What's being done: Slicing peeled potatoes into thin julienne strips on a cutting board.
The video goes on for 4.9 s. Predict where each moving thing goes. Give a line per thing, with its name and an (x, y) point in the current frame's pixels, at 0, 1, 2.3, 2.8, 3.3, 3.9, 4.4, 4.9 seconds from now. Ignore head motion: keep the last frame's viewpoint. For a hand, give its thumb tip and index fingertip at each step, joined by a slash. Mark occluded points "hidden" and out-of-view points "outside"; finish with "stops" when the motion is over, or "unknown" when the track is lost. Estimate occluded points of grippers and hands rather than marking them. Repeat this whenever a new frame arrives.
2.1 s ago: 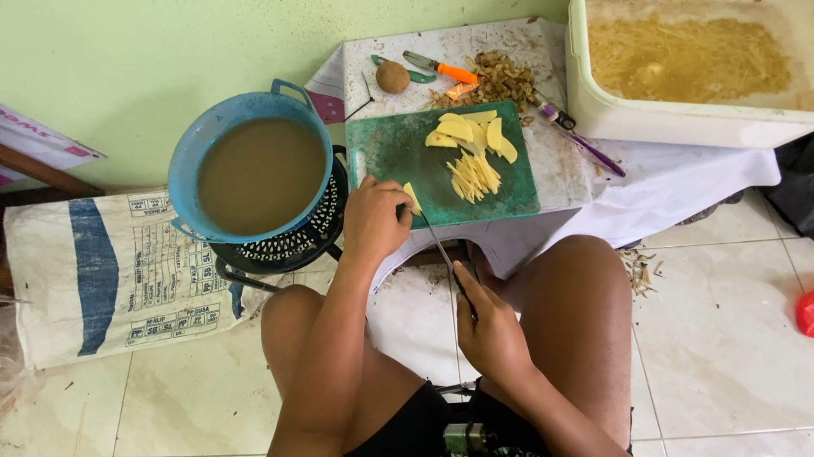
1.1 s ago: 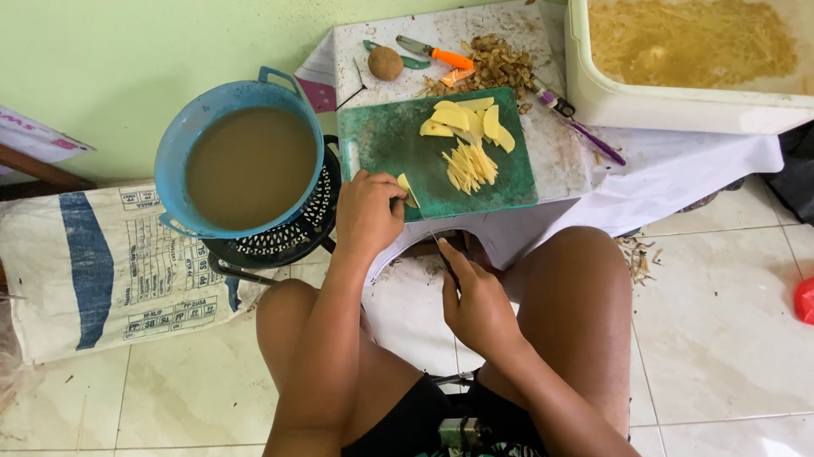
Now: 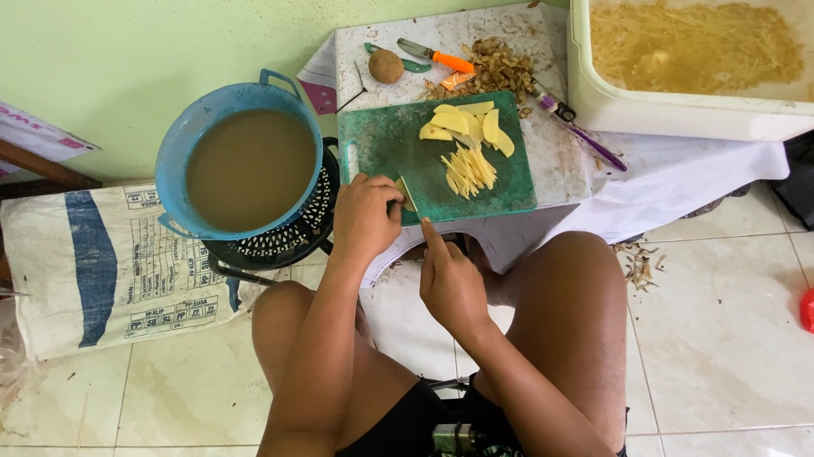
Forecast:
black-handled kitchen knife: (422, 222) (425, 227) (455, 221) (434, 226) (419, 229) (419, 225) (418, 227) (413, 219)
left hand: (396, 207)/(403, 205) (395, 211)/(401, 208) (450, 195)/(450, 179) (392, 198)/(391, 198) stops
right hand: (434, 256)/(427, 222) (444, 266)/(434, 233) (468, 260)/(456, 229) (447, 259)/(439, 225) (431, 261)/(422, 227) (433, 260)/(420, 225) (431, 262)/(420, 226) (425, 253)/(417, 220)

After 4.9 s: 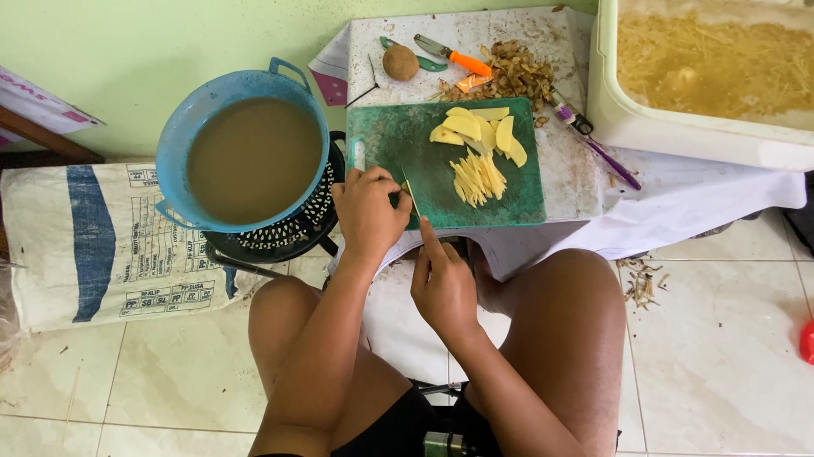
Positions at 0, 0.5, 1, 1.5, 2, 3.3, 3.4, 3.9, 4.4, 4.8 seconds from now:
black-handled kitchen knife: (420, 217) (425, 233) (423, 226) (421, 220) (422, 226) (430, 230) (441, 228) (468, 219) (469, 224) (460, 219)
thin potato strip: hidden hidden hidden hidden hidden (416, 192) (430, 192) (460, 177) hidden hidden
left hand: (399, 193)/(400, 193) (399, 192)/(401, 190) (400, 191)/(400, 188) (402, 191)/(401, 189) (400, 192)/(401, 189) (402, 191)/(401, 189) (403, 190)/(402, 189) (439, 188)/(439, 179) (471, 198)/(466, 182) (426, 184)/(429, 171)
right hand: (430, 254)/(424, 218) (438, 277)/(432, 238) (434, 265)/(429, 229) (432, 257)/(427, 224) (432, 266)/(427, 233) (444, 272)/(436, 238) (454, 269)/(446, 235) (479, 262)/(465, 230) (478, 265)/(465, 232) (467, 268)/(463, 229)

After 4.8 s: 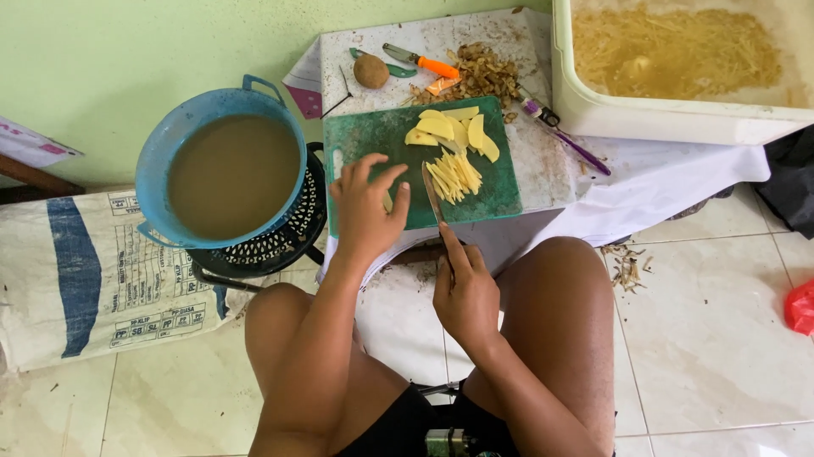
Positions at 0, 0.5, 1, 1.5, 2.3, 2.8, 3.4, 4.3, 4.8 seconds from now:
black-handled kitchen knife: (440, 217) (406, 231) (399, 230) (401, 229) (403, 230) (405, 229) (406, 230) (405, 228) (400, 221)
left hand: (405, 187)/(406, 175) (379, 201)/(380, 202) (380, 202)/(379, 201) (379, 208)/(378, 207) (384, 207)/(383, 208) (386, 212)/(386, 213) (387, 202)/(385, 204) stops
right hand: (451, 264)/(444, 227) (419, 267)/(410, 230) (414, 270)/(404, 235) (415, 269)/(406, 232) (416, 270)/(408, 234) (416, 268)/(408, 232) (418, 268)/(410, 232) (414, 269)/(409, 232) (412, 262)/(406, 225)

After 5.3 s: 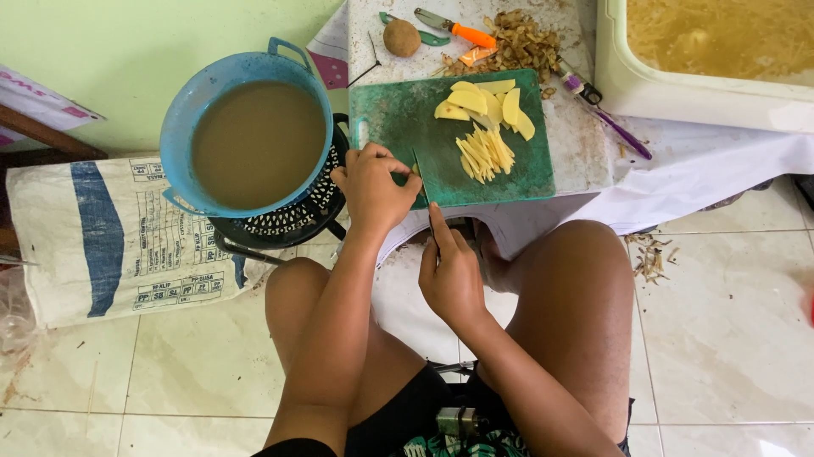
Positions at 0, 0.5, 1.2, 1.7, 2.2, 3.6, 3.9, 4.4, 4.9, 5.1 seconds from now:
black-handled kitchen knife: (426, 199) (431, 206) (430, 191) (440, 208) (441, 209) (472, 196) (480, 198) (475, 203) (453, 200) (437, 203)
thin potato strip: hidden hidden hidden hidden (420, 176) (460, 157) hidden hidden hidden hidden
left hand: (409, 176)/(409, 177) (409, 178)/(409, 180) (407, 180)/(406, 182) (406, 178)/(406, 181) (407, 178)/(406, 181) (421, 166)/(425, 164) (465, 174)/(464, 160) (467, 173)/(466, 162) (398, 168)/(400, 176) (403, 180)/(403, 182)
right hand: (437, 242)/(434, 204) (446, 252)/(438, 213) (454, 227)/(438, 192) (463, 248)/(447, 210) (465, 250)/(448, 212) (491, 239)/(472, 205) (495, 239)/(476, 205) (490, 243)/(470, 211) (468, 236)/(459, 198) (457, 241)/(445, 205)

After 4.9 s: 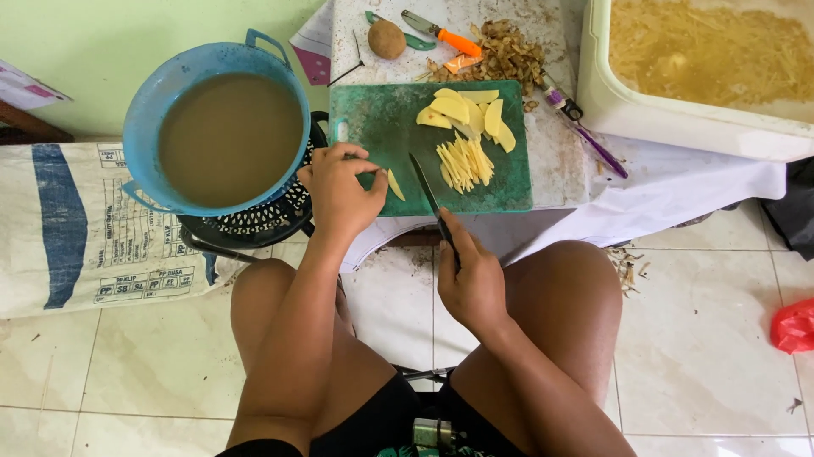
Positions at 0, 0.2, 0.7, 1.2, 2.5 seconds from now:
black-handled kitchen knife: (435, 208) (419, 210) (411, 214) stops
right hand: (449, 246)/(441, 207) (438, 250)/(427, 213) (428, 258)/(416, 219) (428, 258)/(414, 221) (419, 260)/(412, 220)

